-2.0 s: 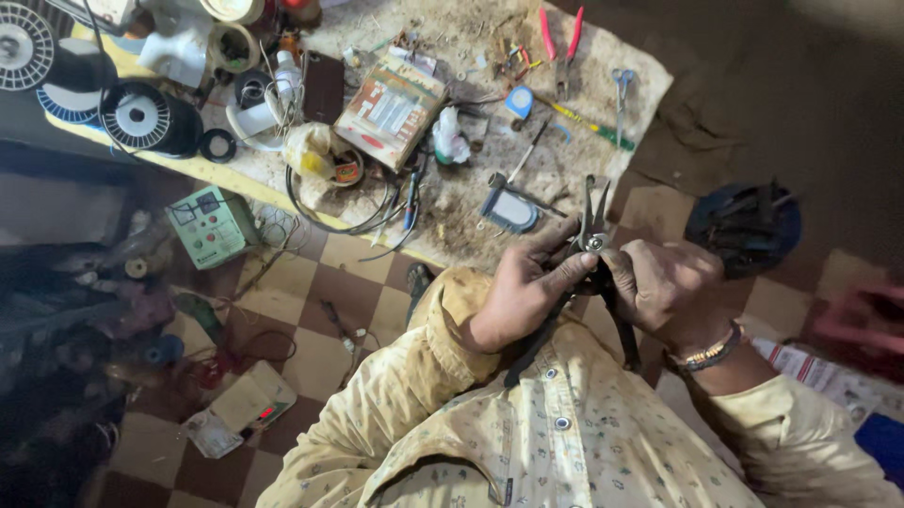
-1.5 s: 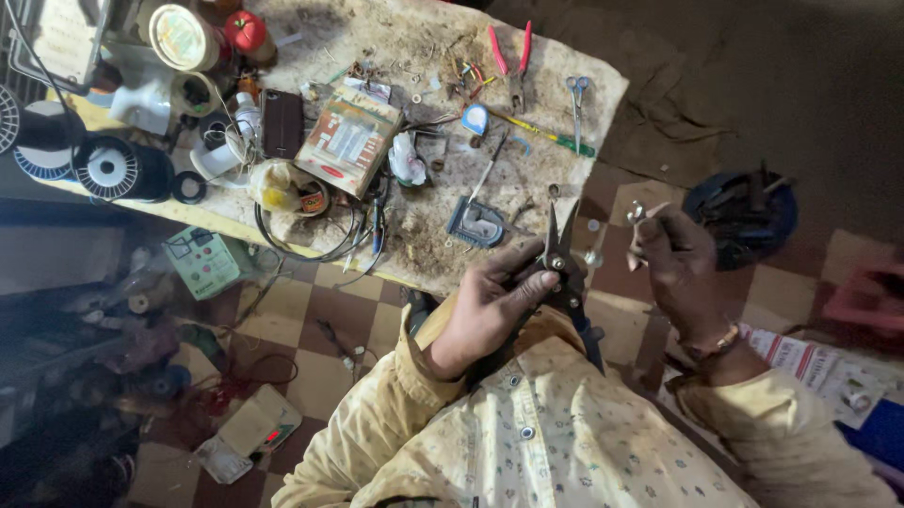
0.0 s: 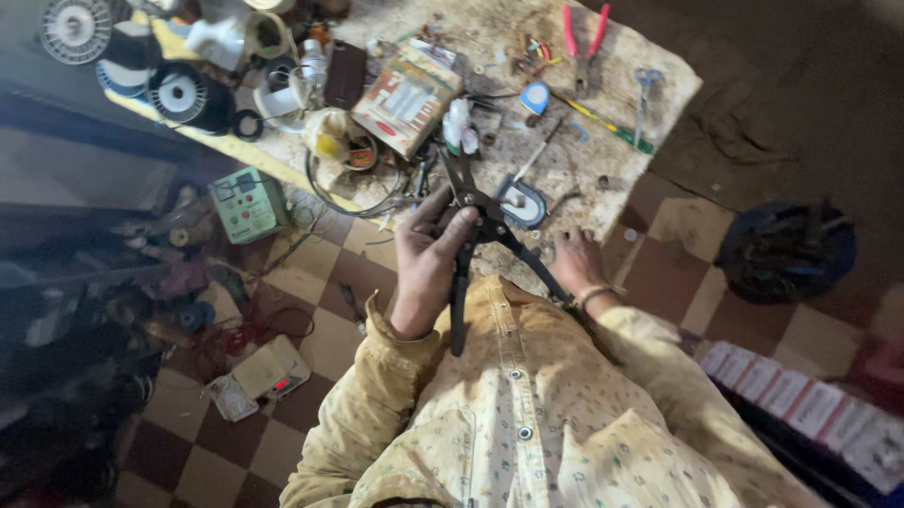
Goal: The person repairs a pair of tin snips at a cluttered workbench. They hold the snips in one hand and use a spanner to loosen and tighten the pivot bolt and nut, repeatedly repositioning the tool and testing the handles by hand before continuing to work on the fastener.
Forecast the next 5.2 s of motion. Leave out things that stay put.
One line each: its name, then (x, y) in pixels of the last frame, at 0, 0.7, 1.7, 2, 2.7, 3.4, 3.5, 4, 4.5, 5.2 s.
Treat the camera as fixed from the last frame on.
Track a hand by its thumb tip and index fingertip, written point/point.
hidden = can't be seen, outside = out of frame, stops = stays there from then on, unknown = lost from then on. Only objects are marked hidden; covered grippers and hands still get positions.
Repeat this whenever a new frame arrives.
black-handled tin snips: (476, 216) (488, 206) (482, 193) (508, 211) (536, 201) (556, 211) (565, 212) (568, 216) (564, 218) (501, 198)
silver open-ended spanner: hidden hidden (557, 235) (549, 238) (604, 188) (624, 181) (633, 180) (644, 190) (602, 242) (586, 251)
left hand: (472, 212)/(469, 179) (489, 167)/(492, 151) (479, 196)/(479, 182) (502, 221)/(505, 196) (530, 215)/(536, 193) (555, 224)/(559, 199) (562, 226)/(569, 200) (566, 230)/(568, 209) (556, 228)/(560, 206) (543, 222)/(515, 145)
right hand: (529, 240)/(543, 209) (498, 191)/(497, 218) (545, 228)/(553, 210) (546, 232)/(544, 209) (619, 180)/(618, 173) (631, 173)/(631, 161) (643, 169)/(642, 156) (662, 191)/(661, 185) (602, 258)/(608, 274) (577, 266)/(560, 272)

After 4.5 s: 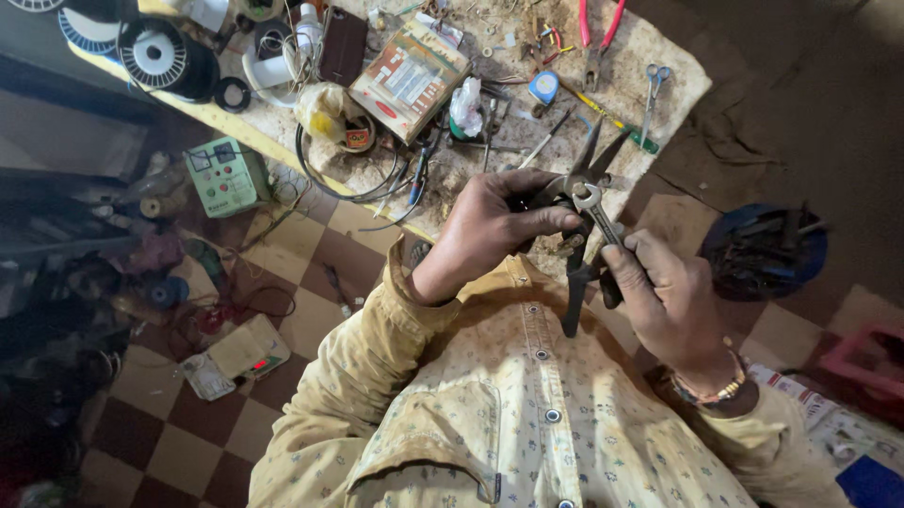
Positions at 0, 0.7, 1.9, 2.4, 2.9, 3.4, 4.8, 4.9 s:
black-handled tin snips: (579, 209) (516, 184) (461, 171) (464, 176) (472, 179) (468, 182) (493, 212) (493, 212)
silver open-ended spanner: (610, 236) (596, 245) (543, 223) (541, 224) (553, 231) (546, 225) (580, 230) (579, 230)
left hand: (572, 220)/(575, 196) (565, 214)/(534, 128) (506, 192)/(502, 157) (504, 202)/(513, 165) (517, 210)/(496, 146) (514, 200)/(501, 177) (534, 259)/(513, 213) (534, 260)/(514, 214)
right hand: (616, 253)/(619, 269) (591, 260)/(571, 265) (539, 249)/(530, 247) (535, 254)/(528, 247) (546, 257)/(539, 250) (536, 246)/(536, 237) (567, 246)/(566, 244) (564, 246)/(565, 247)

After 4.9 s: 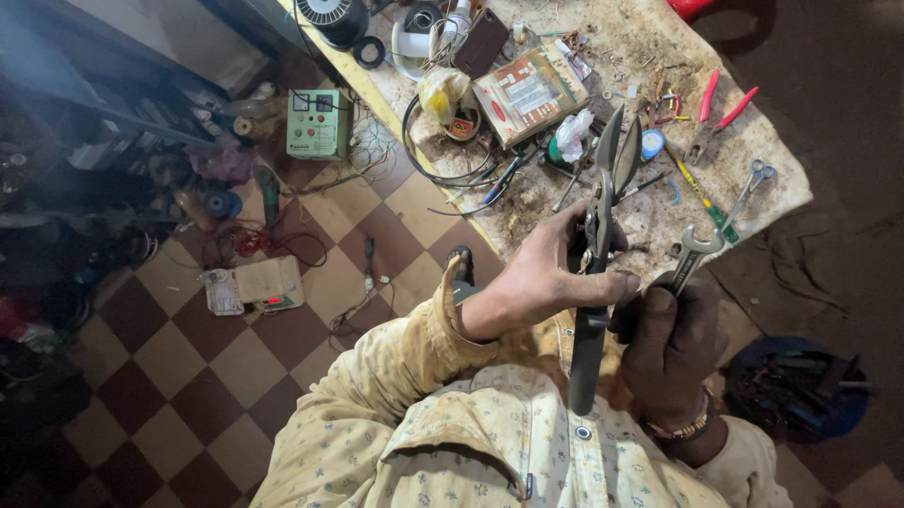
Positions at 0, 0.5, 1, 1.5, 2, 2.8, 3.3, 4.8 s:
silver open-ended spanner: (679, 279) (679, 278) (673, 270) (677, 251) (695, 238) (717, 251) (752, 257) (733, 251)
left hand: (630, 289)/(618, 242) (620, 271)/(613, 252) (627, 268)/(618, 236) (619, 279)/(578, 237) (625, 280)/(583, 237) (630, 275)/(589, 232) (616, 260)/(617, 243) (613, 270)/(611, 249)
right hand: (660, 288)/(655, 291) (662, 289)/(653, 294) (661, 286)/(653, 293) (701, 264)/(701, 256) (710, 245)/(700, 221) (742, 282)/(741, 244) (772, 269)/(771, 242) (751, 260)/(744, 242)

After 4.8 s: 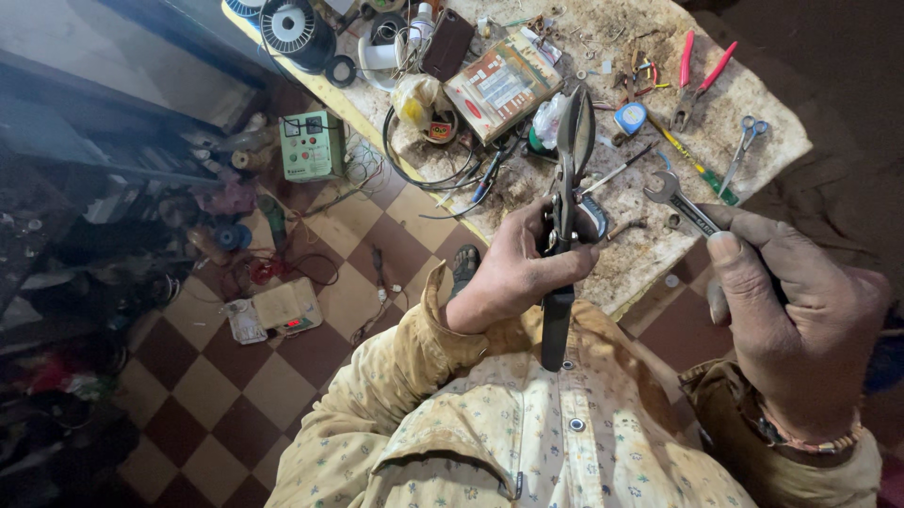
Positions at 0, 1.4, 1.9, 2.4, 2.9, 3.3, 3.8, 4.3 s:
black-handled tin snips: (564, 214) (586, 215) (588, 214) (565, 201) (576, 217) (566, 204) (561, 206) (563, 214)
silver open-ended spanner: (705, 226) (636, 230) (707, 226) (698, 231) (696, 229) (698, 230) (688, 231) (684, 230)
left hand: (593, 258)/(589, 236) (604, 261)/(568, 222) (611, 262)/(577, 222) (599, 231)/(599, 208) (609, 254)/(602, 215) (598, 244)/(599, 225) (587, 246)/(589, 229) (591, 255)/(590, 230)
right hand: (722, 234)/(715, 215) (644, 243)/(637, 202) (722, 247)/(714, 202) (714, 244)/(707, 208) (710, 239)/(703, 204) (715, 241)/(708, 206) (702, 244)/(696, 209) (701, 243)/(695, 211)

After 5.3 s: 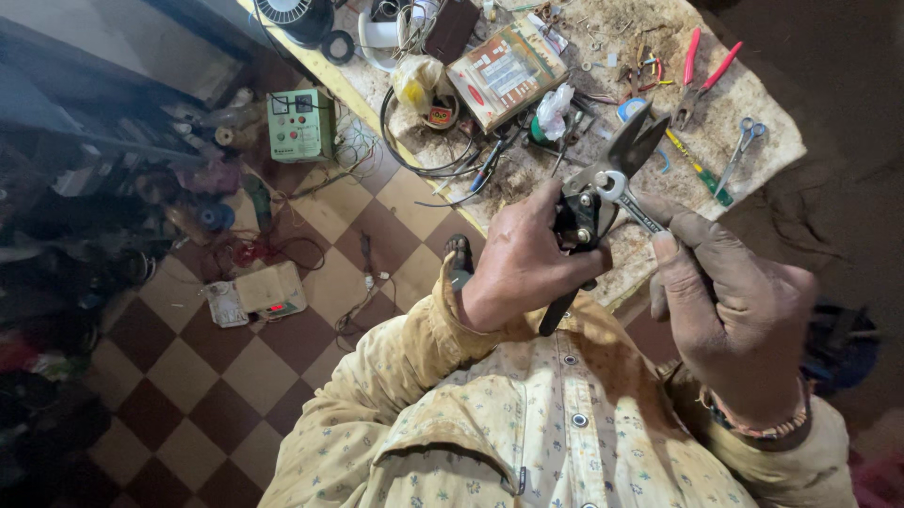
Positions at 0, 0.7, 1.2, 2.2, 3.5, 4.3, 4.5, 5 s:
black-handled tin snips: (586, 212) (579, 202) (574, 202) (561, 195) (577, 209) (595, 211) stops
silver open-ended spanner: (651, 224) (602, 222) (671, 226) (679, 220) (681, 239) (677, 209) (670, 206) (662, 211)
left hand: (604, 255)/(570, 218) (601, 243)/(569, 197) (602, 242)/(589, 206) (589, 235)/(584, 225) (603, 257)/(588, 216) (611, 255)/(571, 217) (609, 258)/(566, 217) (613, 256)/(572, 212)
right hand: (665, 238)/(653, 196) (598, 245)/(616, 182) (677, 253)/(683, 190) (690, 244)/(683, 207) (699, 262)/(684, 224) (700, 216)/(678, 185) (694, 210)/(673, 180) (683, 214)/(666, 185)

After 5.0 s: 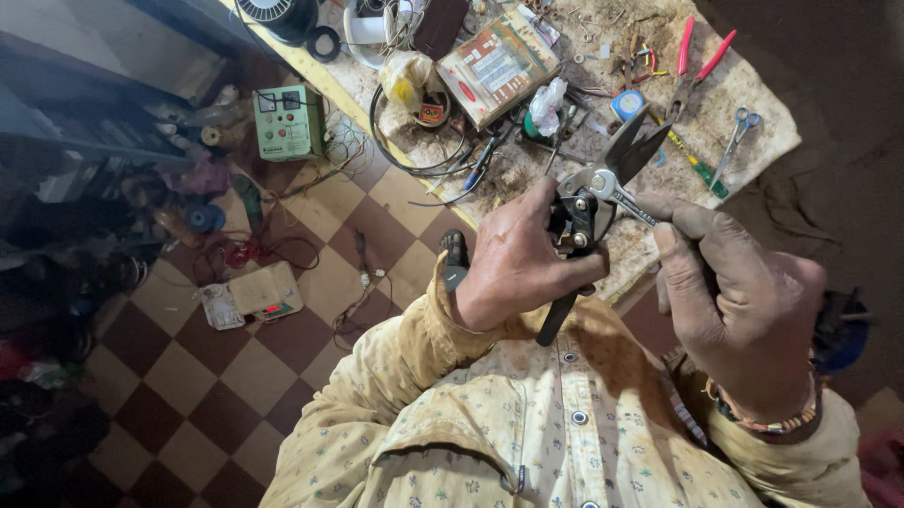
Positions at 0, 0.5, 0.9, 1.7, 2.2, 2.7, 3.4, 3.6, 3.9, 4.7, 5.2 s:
black-handled tin snips: (582, 214) (568, 204) (563, 204) (586, 233) (589, 232) (591, 232) (595, 238) (597, 236) (598, 245) (618, 250) (622, 251)
silver open-ended spanner: (647, 219) (723, 226) (717, 227) (760, 163) (778, 148) (724, 219) (660, 240) (698, 191) (681, 211) (694, 194) (699, 199)
left hand: (602, 260)/(562, 216) (595, 246)/(589, 211) (589, 246)/(588, 220) (608, 279)/(614, 262) (612, 276)/(610, 260) (610, 277)/(609, 256) (615, 284)/(621, 251) (612, 291)/(620, 249) (616, 296)/(624, 249) (622, 306)/(635, 259) (623, 311)/(647, 245)
right hand: (667, 222)/(651, 193) (758, 236)/(744, 214) (748, 234)/(735, 211) (765, 169)/(732, 180) (764, 190)/(741, 198) (663, 182)/(658, 176) (634, 194)/(638, 194) (673, 198)/(683, 185) (669, 220)/(664, 197) (701, 208)/(692, 186) (697, 209)/(694, 183)

